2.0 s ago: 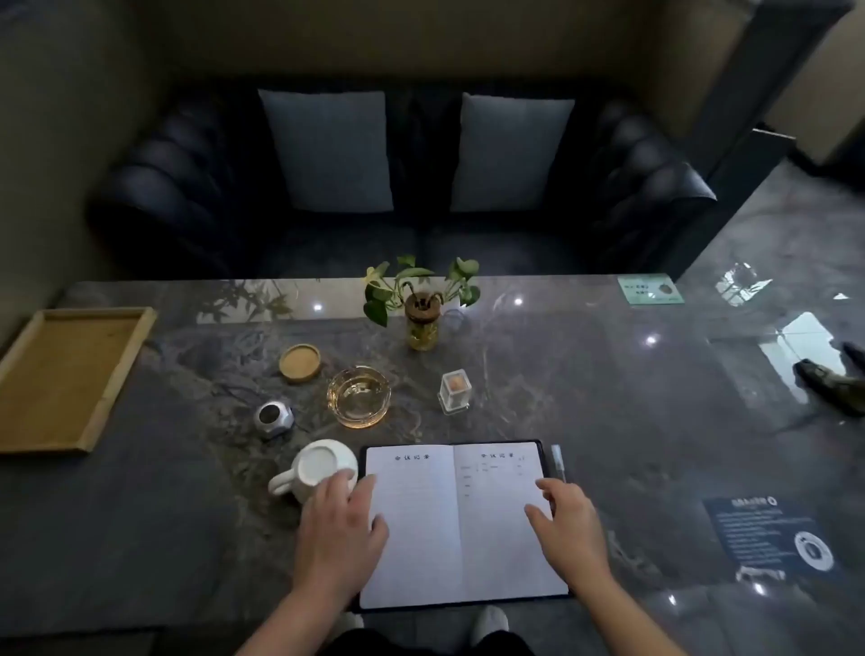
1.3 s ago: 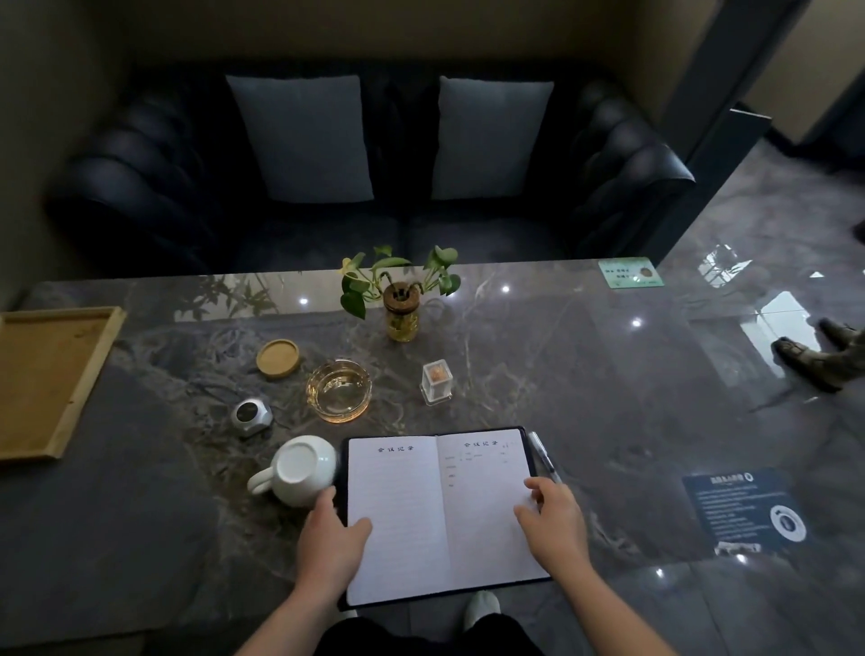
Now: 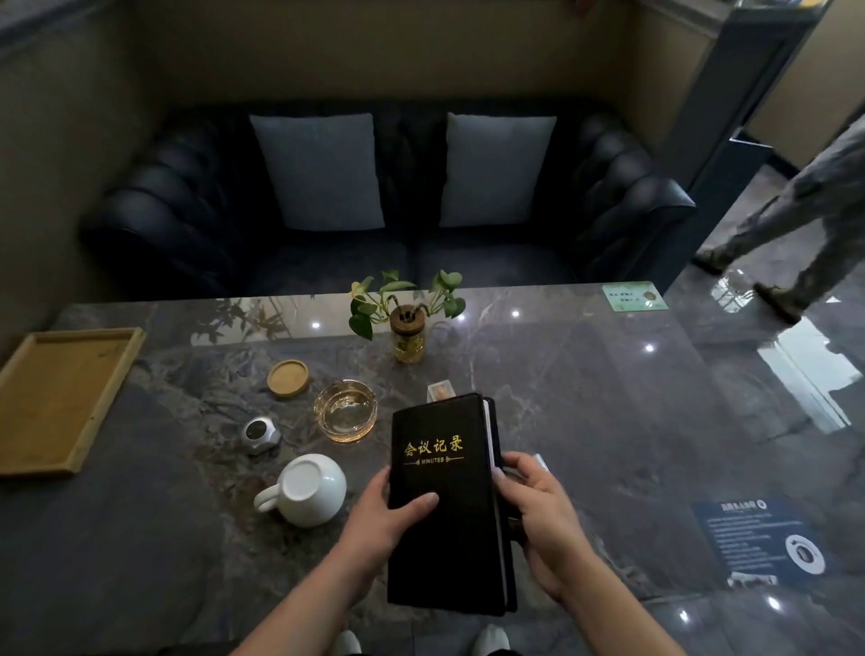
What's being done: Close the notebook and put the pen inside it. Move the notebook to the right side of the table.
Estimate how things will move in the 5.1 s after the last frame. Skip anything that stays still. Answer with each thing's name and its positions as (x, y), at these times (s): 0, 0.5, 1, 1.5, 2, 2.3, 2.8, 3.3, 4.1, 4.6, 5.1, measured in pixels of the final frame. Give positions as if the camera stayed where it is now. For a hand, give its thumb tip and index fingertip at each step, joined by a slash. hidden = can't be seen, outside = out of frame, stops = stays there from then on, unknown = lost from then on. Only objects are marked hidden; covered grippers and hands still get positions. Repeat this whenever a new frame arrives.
black notebook: (447, 503) (436, 484) (454, 494) (467, 486) (465, 482) (463, 484) (457, 494) (453, 499) (445, 501) (444, 502) (443, 492)
pen with clear cap: (543, 464) (543, 464) (543, 464) (558, 477) (555, 464) (573, 407) (479, 411) (451, 433) hidden hidden hidden
left hand: (441, 503)/(415, 468) (410, 472)/(390, 405) (421, 462)/(431, 444) (428, 463)/(436, 443) (427, 461)/(434, 440) (428, 463)/(434, 442) (426, 464)/(433, 447) (428, 462)/(434, 445) (412, 477)/(407, 420) (426, 475)/(416, 438) (416, 458)/(397, 425)
right hand: (494, 469)/(480, 464) (470, 489)/(472, 469) (486, 491)/(485, 452) (547, 487)/(558, 480) (543, 469)/(545, 460) (557, 416)/(599, 350) (477, 419)/(473, 361) (452, 431)/(445, 401) (436, 429)/(426, 424) (436, 440)/(423, 429) (484, 436)/(492, 410)

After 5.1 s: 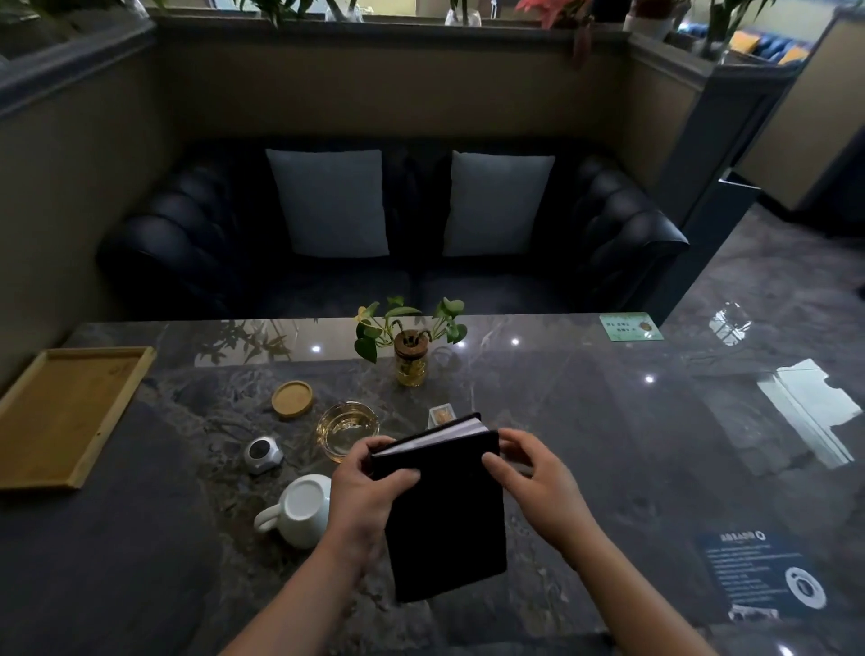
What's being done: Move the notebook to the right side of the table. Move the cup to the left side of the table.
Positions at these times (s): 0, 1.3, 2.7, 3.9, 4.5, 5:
black notebook: (445, 511) (675, 501) (692, 451) (666, 443) stops
left hand: (418, 478)/(401, 445) (569, 493)/(560, 455) (562, 500)/(556, 462) (536, 487)/(534, 450) (387, 540)/(383, 498) (244, 556)/(231, 524)
right hand: (485, 458)/(492, 433) (708, 469)/(697, 481) (657, 463)/(676, 431) (645, 463)/(654, 441) (453, 483)/(450, 469) (301, 532)/(306, 471)

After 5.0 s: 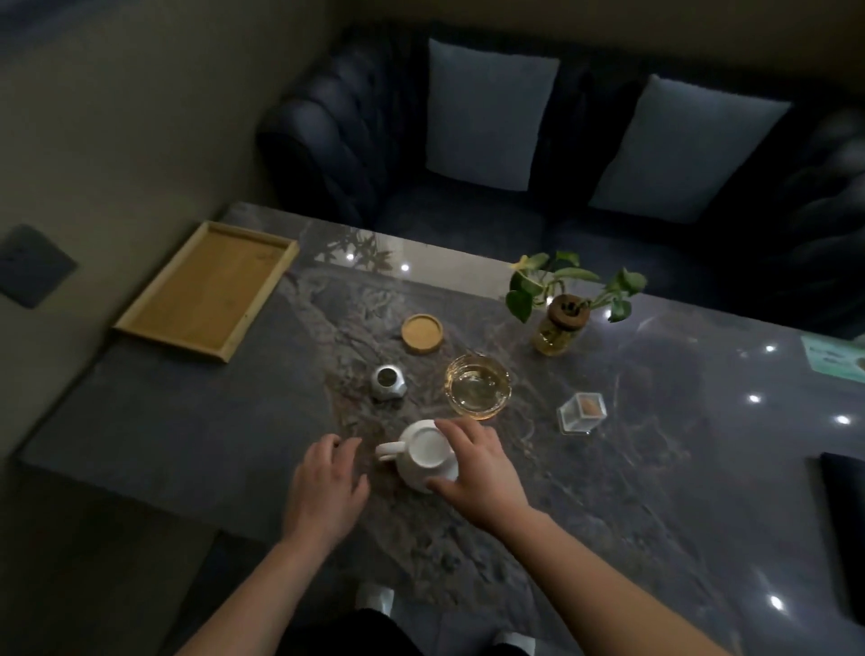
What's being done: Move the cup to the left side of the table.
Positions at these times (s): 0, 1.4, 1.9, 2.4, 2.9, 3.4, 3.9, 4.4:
white cup: (426, 454) (445, 453) (444, 448) (417, 432) (412, 436) (410, 438) (405, 441) (362, 434)
left hand: (364, 481)/(355, 444) (345, 500)/(329, 463) (341, 497)/(327, 459) (334, 486)/(325, 454) (346, 484)/(334, 442) (409, 504)/(388, 488) (397, 481)/(389, 502) (347, 477)/(348, 498)
right hand: (425, 481)/(436, 419) (421, 462)/(429, 492) (443, 489)/(428, 504) (410, 476)/(397, 473) (409, 480)/(398, 473) (426, 495)/(419, 484) (432, 498)/(450, 446) (428, 496)/(449, 446)

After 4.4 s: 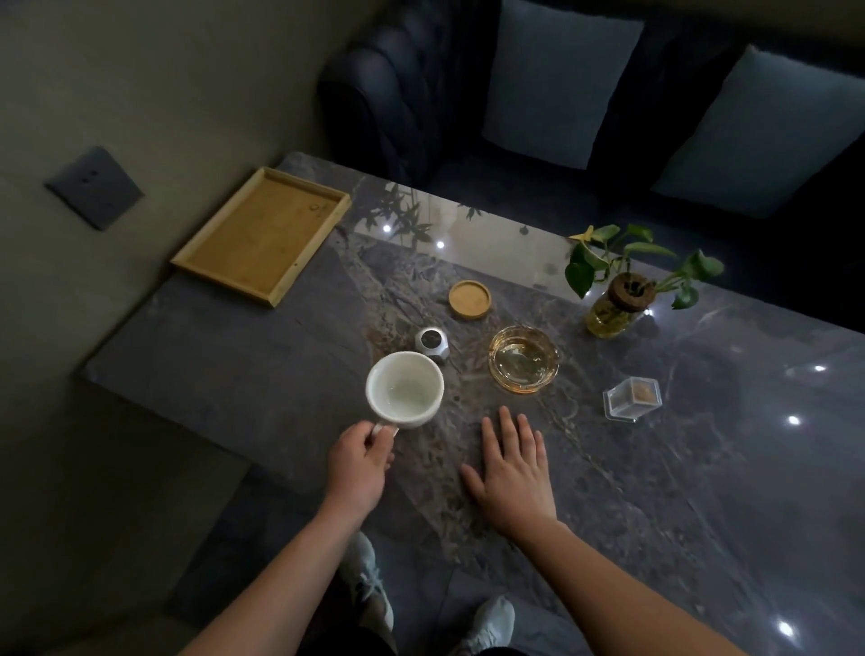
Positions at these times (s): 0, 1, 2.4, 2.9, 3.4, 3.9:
white cup: (404, 390) (171, 342) (146, 311) (146, 308) (142, 300) (137, 293)
left hand: (387, 429)/(385, 450) (170, 381)/(180, 388) (230, 377)/(194, 377) stops
right hand: (464, 460)/(488, 415) (267, 370)/(295, 329) (209, 329)/(221, 337) (173, 335)/(179, 343) (171, 316)/(182, 327) (164, 306)/(174, 317)

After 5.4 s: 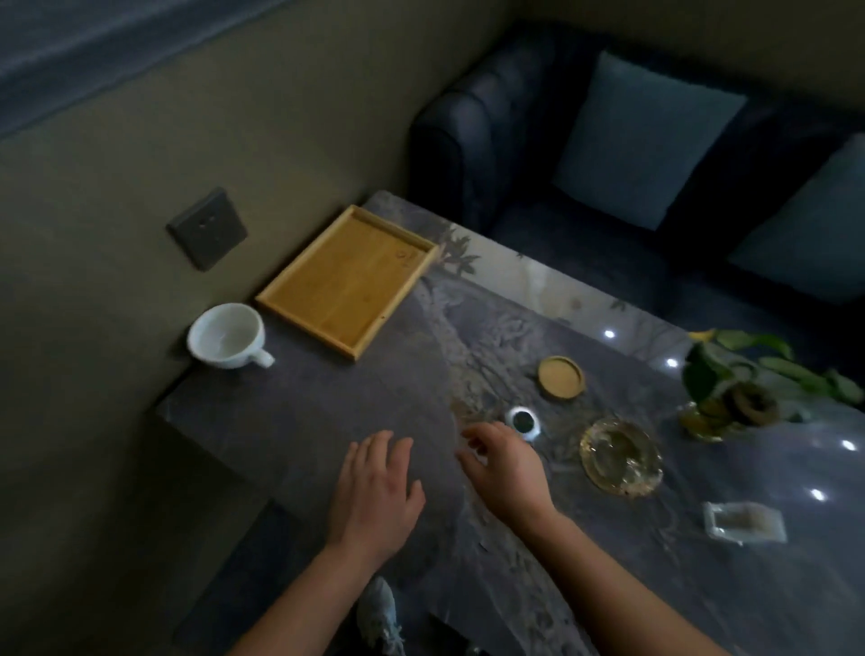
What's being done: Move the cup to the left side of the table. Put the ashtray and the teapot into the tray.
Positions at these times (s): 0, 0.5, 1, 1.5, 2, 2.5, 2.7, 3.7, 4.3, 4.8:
amber glass ashtray: (620, 457) (620, 457) (620, 457) (611, 450) (542, 399) (453, 349) (442, 338) (335, 291) (319, 299) (309, 298)
small silver teapot: (522, 423) (522, 423) (522, 423) (522, 423) (444, 373) (376, 282) stops
left hand: (417, 483)/(405, 440) (510, 479)/(509, 436) (539, 449)/(524, 395) (532, 442)/(519, 405) (456, 393)/(437, 362) (387, 293)/(368, 275) (387, 293)/(371, 273) (339, 384)/(331, 364) (341, 393)/(334, 370) (341, 392)/(335, 370)
right hand: (457, 451)/(461, 436) (614, 488)/(626, 473) (588, 480)/(647, 424) (583, 463)/(635, 407) (516, 415)/(555, 357) (424, 358)/(456, 300) (411, 343)/(445, 288) (309, 307)/(318, 241) (294, 313)/(301, 254) (282, 314)/(297, 256)

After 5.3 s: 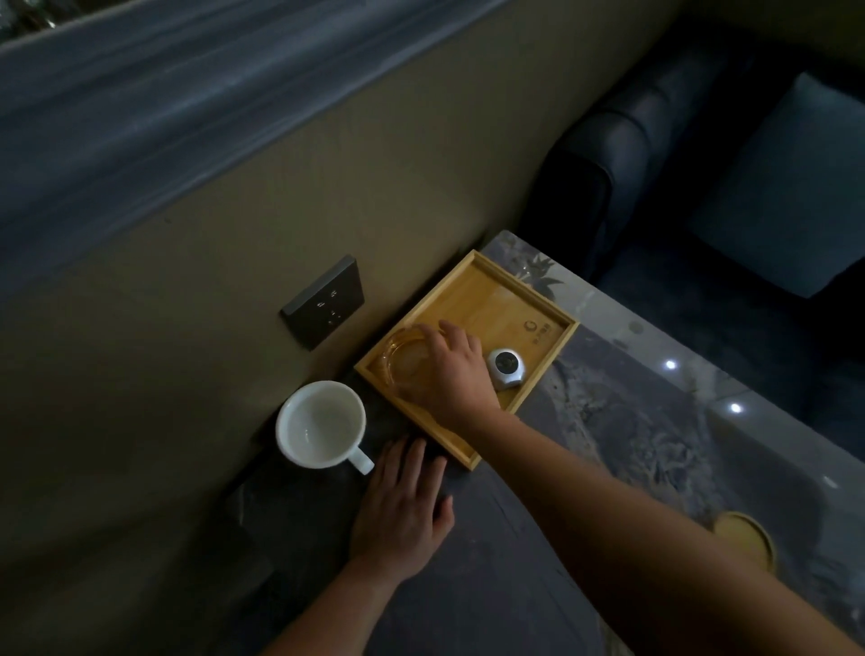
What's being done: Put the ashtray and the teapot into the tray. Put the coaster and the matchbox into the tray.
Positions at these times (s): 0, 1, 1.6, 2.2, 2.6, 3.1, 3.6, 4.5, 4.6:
round wooden coaster: (745, 541) (745, 541) (745, 541) (732, 541) (740, 545) (778, 577) (659, 494) (494, 297) (489, 293)
clear plastic matchbox: outside outside outside outside outside outside (834, 612) (574, 329) (564, 322)
left hand: (445, 507)/(437, 467) (632, 625)/(637, 567) (772, 598)/(772, 524) (762, 583)/(758, 520) (769, 584)/(765, 525) (812, 632)/(810, 559) (688, 542)/(690, 471) (512, 315)/(502, 265) (504, 310)/(493, 261)
right hand: (396, 387)/(422, 321) outside/(819, 648) outside outside outside outside (832, 650)/(862, 652) (554, 339)/(575, 331) (548, 330)/(567, 319)

